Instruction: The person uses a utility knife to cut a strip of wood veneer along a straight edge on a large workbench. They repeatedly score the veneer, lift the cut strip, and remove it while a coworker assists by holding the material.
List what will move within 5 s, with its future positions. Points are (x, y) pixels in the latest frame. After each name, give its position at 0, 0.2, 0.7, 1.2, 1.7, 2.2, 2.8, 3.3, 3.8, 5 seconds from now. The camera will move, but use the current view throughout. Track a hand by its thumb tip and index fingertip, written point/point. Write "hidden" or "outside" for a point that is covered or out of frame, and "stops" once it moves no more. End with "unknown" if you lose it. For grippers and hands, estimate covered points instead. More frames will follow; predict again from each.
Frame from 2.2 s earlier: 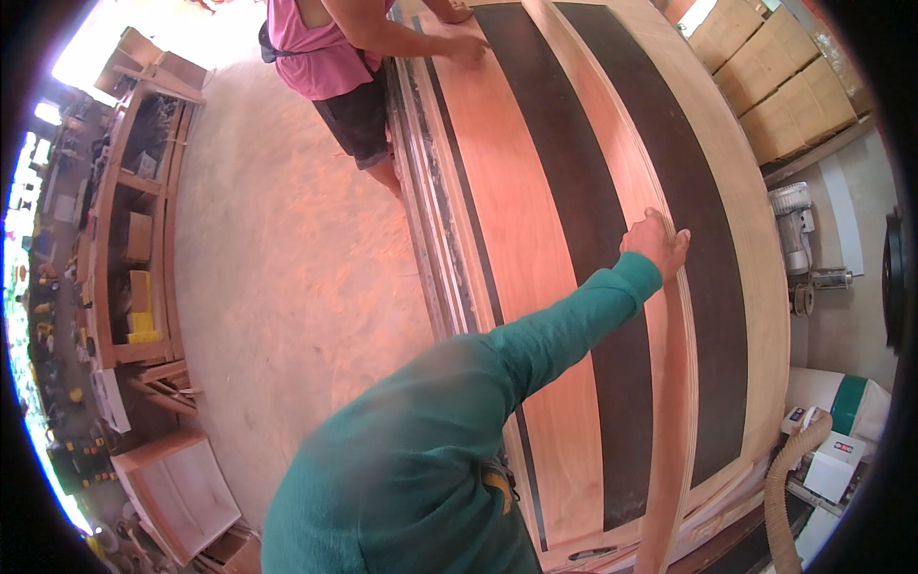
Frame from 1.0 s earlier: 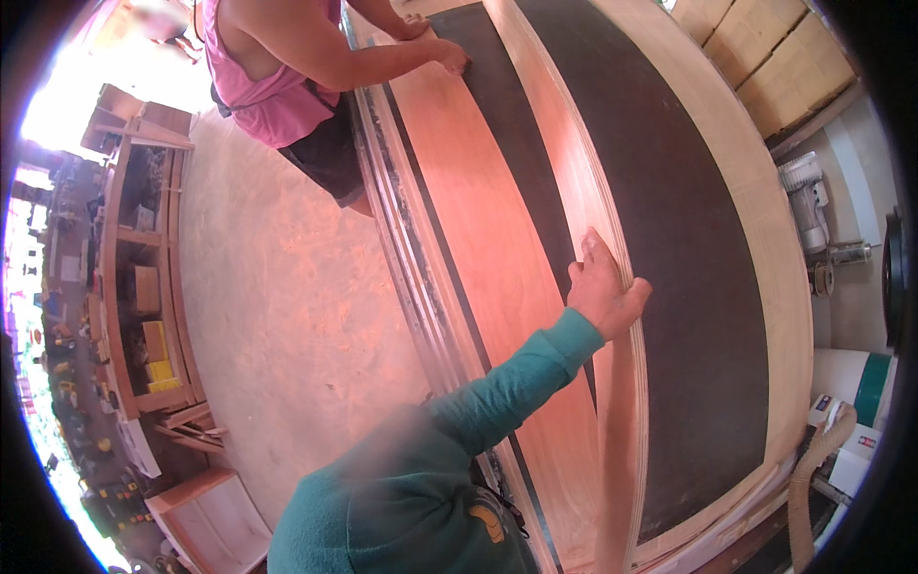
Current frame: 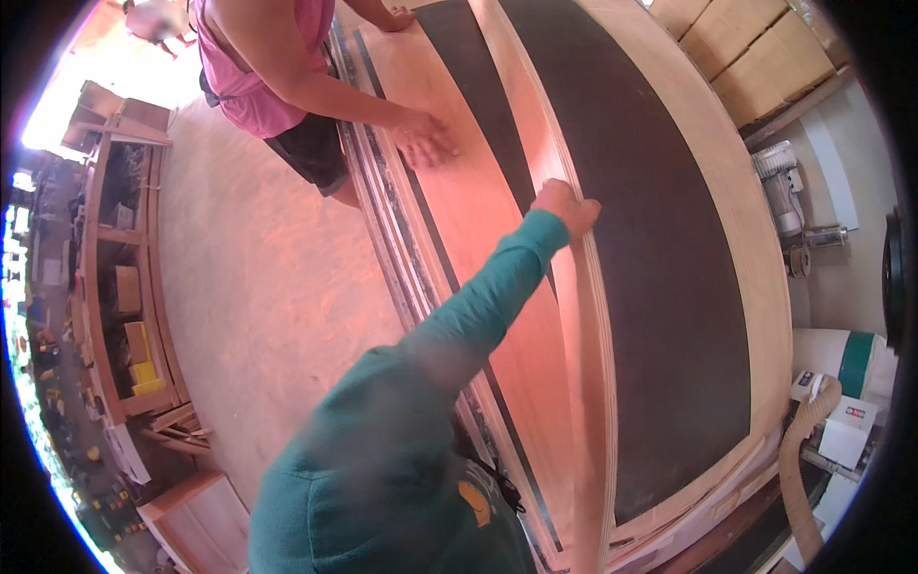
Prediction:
long plywood board: (577, 258) (560, 270) (554, 380) (534, 553) outside outside outside hidden outside hidden
left hand: (591, 205)/(558, 205) (569, 208)/(552, 216) (616, 225)/(618, 216) (688, 557)/(712, 530) outside outside outside outside outside (350, 490)/(351, 481)
right hand: (816, 396)/(831, 377) (747, 491)/(764, 481) (437, 568)/(421, 572) (367, 559)/(355, 544) unknown

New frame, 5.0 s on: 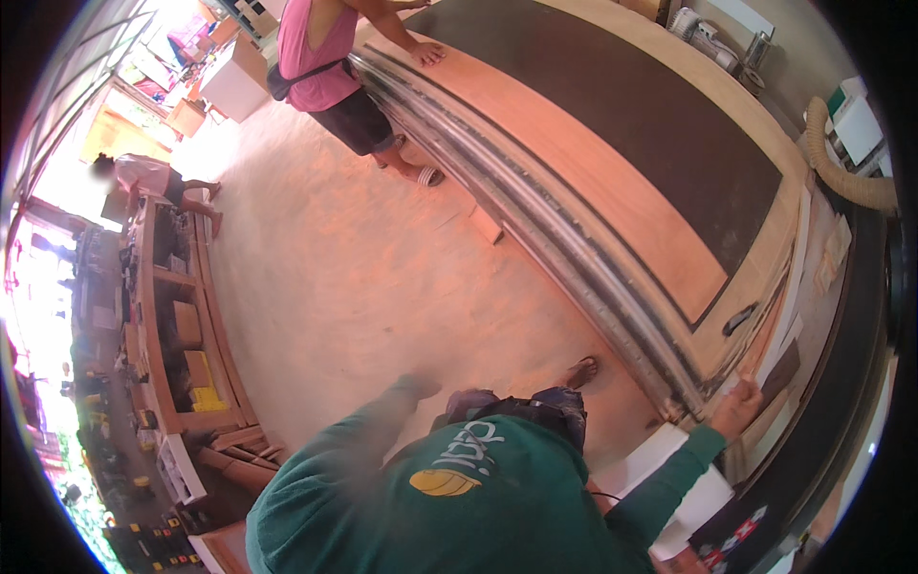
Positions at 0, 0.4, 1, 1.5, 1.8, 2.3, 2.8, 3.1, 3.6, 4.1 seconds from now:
yellow and black utility knife: (739, 319) (739, 319) (742, 326) (755, 320) (722, 247) (703, 234) (702, 232) (705, 224) (744, 252) (773, 279)
left hand: (440, 386)/(439, 377) (594, 301)/(592, 288) (659, 238)/(653, 211) (659, 242)/(654, 215) (660, 244)/(654, 218) (659, 249)/(652, 221) (658, 247)/(653, 214) (658, 242)/(655, 212) (554, 281)/(560, 266) (542, 357)/(531, 344)
right hand: (746, 379)/(748, 381) (729, 325)/(730, 341) (725, 345)/(735, 365) (738, 333)/(742, 354) (709, 259)/(718, 281) (692, 255)/(705, 266) (693, 251)/(703, 263) (697, 239)/(707, 254) (731, 266)/(737, 280) (764, 279)/(772, 286)

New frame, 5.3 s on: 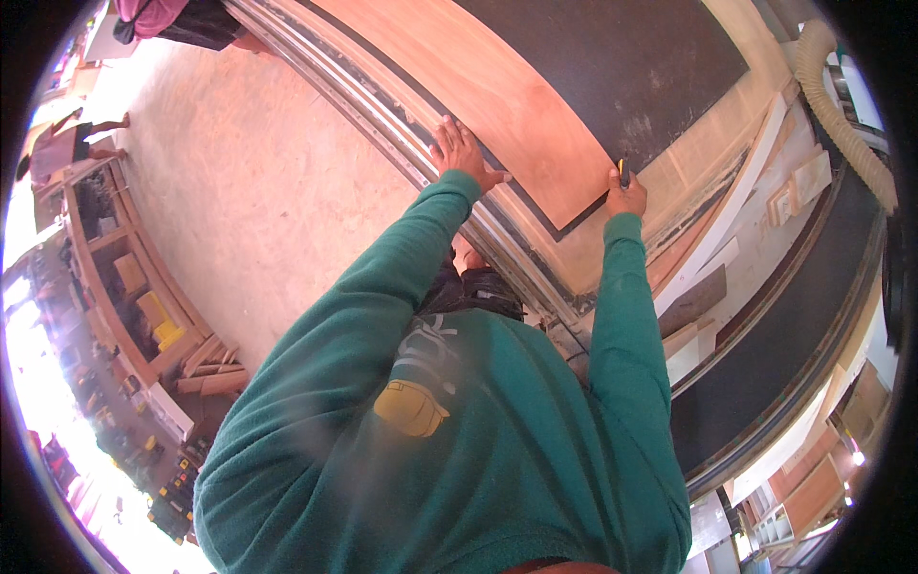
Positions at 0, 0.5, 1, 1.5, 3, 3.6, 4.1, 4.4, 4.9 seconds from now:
yellow and black utility knife: (624, 172) (624, 173) (626, 177) (651, 170) outside outside outside stops
left hand: (506, 177)/(456, 122) (509, 181)/(456, 125) (510, 180)/(459, 128) (499, 142)/(447, 106) (416, 1)/outside (422, 8)/(382, 4) stops
right hand: (610, 171)/(622, 171) (609, 174)/(619, 169) (614, 177)/(624, 173) (642, 167)/(646, 178) outside outside outside stops

